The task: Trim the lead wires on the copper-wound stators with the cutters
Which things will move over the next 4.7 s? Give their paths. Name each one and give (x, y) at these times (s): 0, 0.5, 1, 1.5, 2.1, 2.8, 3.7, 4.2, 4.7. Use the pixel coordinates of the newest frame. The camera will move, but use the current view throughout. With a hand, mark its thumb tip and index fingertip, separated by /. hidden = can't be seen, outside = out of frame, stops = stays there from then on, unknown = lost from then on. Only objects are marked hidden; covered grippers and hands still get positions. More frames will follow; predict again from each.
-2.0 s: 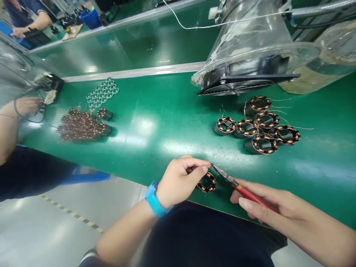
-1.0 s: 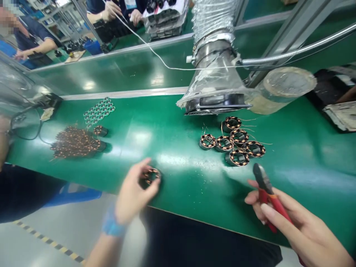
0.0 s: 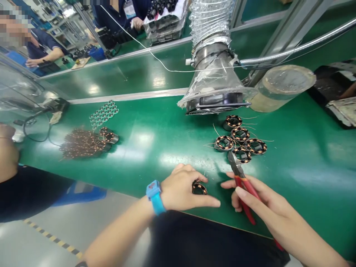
red-handled wire cutters: (240, 178) (233, 195) (235, 194) (234, 194) (232, 193) (230, 191) (231, 194) (229, 193) (221, 199)
left hand: (217, 204)/(209, 183) (212, 179)/(214, 174) (211, 178)/(215, 173) (211, 178)/(214, 173) (210, 179)/(214, 173) (204, 176)/(207, 173) (203, 176)/(207, 178) (203, 176)/(208, 180) (193, 180)/(195, 175)
right hand: (237, 186)/(226, 183) (231, 206)/(220, 183) (236, 207)/(224, 186) (233, 211)/(222, 184) (230, 207)/(217, 187) (230, 206)/(220, 178) (228, 206)/(216, 183) (229, 205)/(237, 221) (224, 211)/(216, 208)

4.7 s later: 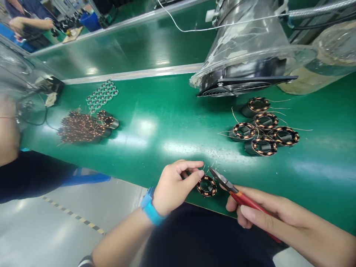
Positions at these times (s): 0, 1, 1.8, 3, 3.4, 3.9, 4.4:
red-handled wire cutters: (235, 194) (231, 187) (347, 184) (253, 160) (284, 165) (253, 187) (253, 186)
copper-wound stator: (206, 185) (205, 184) (118, 128) stops
copper-wound stator: (243, 132) (243, 132) (243, 132) (210, 180) stops
left hand: (202, 171)/(204, 165) (200, 169)/(207, 166) (202, 137)/(203, 125) (221, 169)/(221, 166) (231, 172)/(228, 167) (225, 169)/(229, 168) (224, 169)/(229, 170)
right hand: (240, 209)/(226, 202) (230, 207)/(222, 200) (333, 183)/(309, 168) (233, 165)/(229, 155) (268, 175)/(254, 163) (255, 197)/(249, 169) (255, 200)/(244, 172)

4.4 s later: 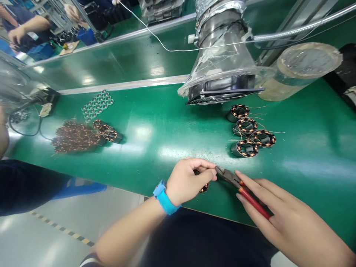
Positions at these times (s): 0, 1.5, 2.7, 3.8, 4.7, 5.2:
red-handled wire cutters: (240, 186) (234, 180) (226, 185) (227, 185) (228, 185) (267, 182)
copper-wound stator: (201, 182) (201, 185) (199, 184) (199, 188) (199, 189) (185, 175)
left hand: (214, 172)/(218, 172) (211, 168)/(213, 165) (200, 165)/(206, 164) (201, 169)/(209, 170) (201, 168)/(208, 169) (195, 185)/(184, 152)
right hand: (242, 199)/(232, 173) (233, 191)/(223, 169) (223, 198)/(210, 178) (225, 198)/(212, 177) (224, 198)/(212, 185) unknown

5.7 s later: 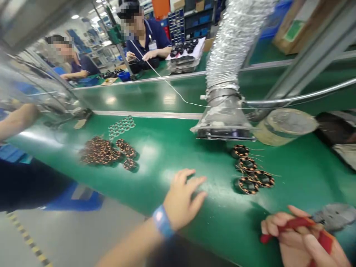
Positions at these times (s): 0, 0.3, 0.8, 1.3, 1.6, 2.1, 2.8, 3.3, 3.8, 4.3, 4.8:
red-handled wire cutters: (314, 227) (327, 229) (235, 199) (246, 197) (253, 202) (268, 229) (262, 233) (263, 231) (262, 230) (258, 228) (250, 222)
copper-wound stator: (248, 185) (238, 196) (212, 212) (217, 215) (216, 216) (223, 221) stops
left hand: (203, 191)/(205, 179) (245, 210)/(239, 197) (215, 206)/(218, 205) (226, 206)/(224, 203) (233, 212)/(232, 208) (236, 211)/(235, 203) (234, 207)/(238, 206) (235, 209)/(236, 204) (235, 207)/(236, 203) (217, 203)/(217, 195) (218, 200)/(221, 199)
right hand: (304, 226)/(289, 210) (310, 224)/(298, 209) (222, 211)/(222, 197) (232, 202)/(230, 193) (236, 206)/(235, 198) (260, 237)/(251, 214) (256, 241)/(244, 213) (254, 240)/(239, 212) (254, 239)/(239, 214) (258, 242)/(249, 210) (249, 234)/(239, 205)

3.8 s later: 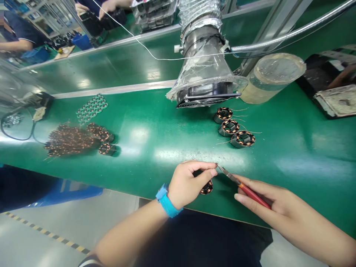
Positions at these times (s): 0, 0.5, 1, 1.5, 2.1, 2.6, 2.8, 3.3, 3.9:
red-handled wire cutters: (240, 185) (237, 183) (230, 180) (228, 183) (228, 184) (238, 178) (239, 179) (236, 187) (231, 188)
left hand: (217, 170)/(218, 166) (200, 169)/(201, 162) (200, 167)/(204, 165) (201, 167)/(207, 170) (202, 168)/(207, 171) (201, 170)/(204, 161) (207, 170)/(209, 171) (199, 154)/(196, 147) (213, 167)/(208, 169)
right hand: (233, 194)/(221, 175) (236, 195)/(230, 170) (228, 191)/(220, 167) (223, 197)/(210, 174) (222, 195)/(209, 177) (232, 188)/(220, 175) (232, 188)/(223, 179) (232, 196)/(219, 180) (225, 197)/(215, 179)

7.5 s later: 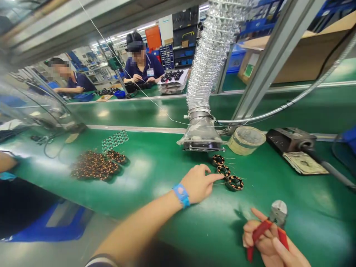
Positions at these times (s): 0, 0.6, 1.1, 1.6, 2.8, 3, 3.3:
red-handled wire cutters: hidden (269, 223) (211, 202) hidden (225, 236) stops
copper-wound stator: (223, 171) (188, 204) (189, 215) (188, 219) (190, 214) stops
left hand: (209, 183)/(220, 176) (196, 220)/(190, 201) (196, 213)/(195, 207) (195, 217)/(195, 211) (208, 222)/(210, 217) stops

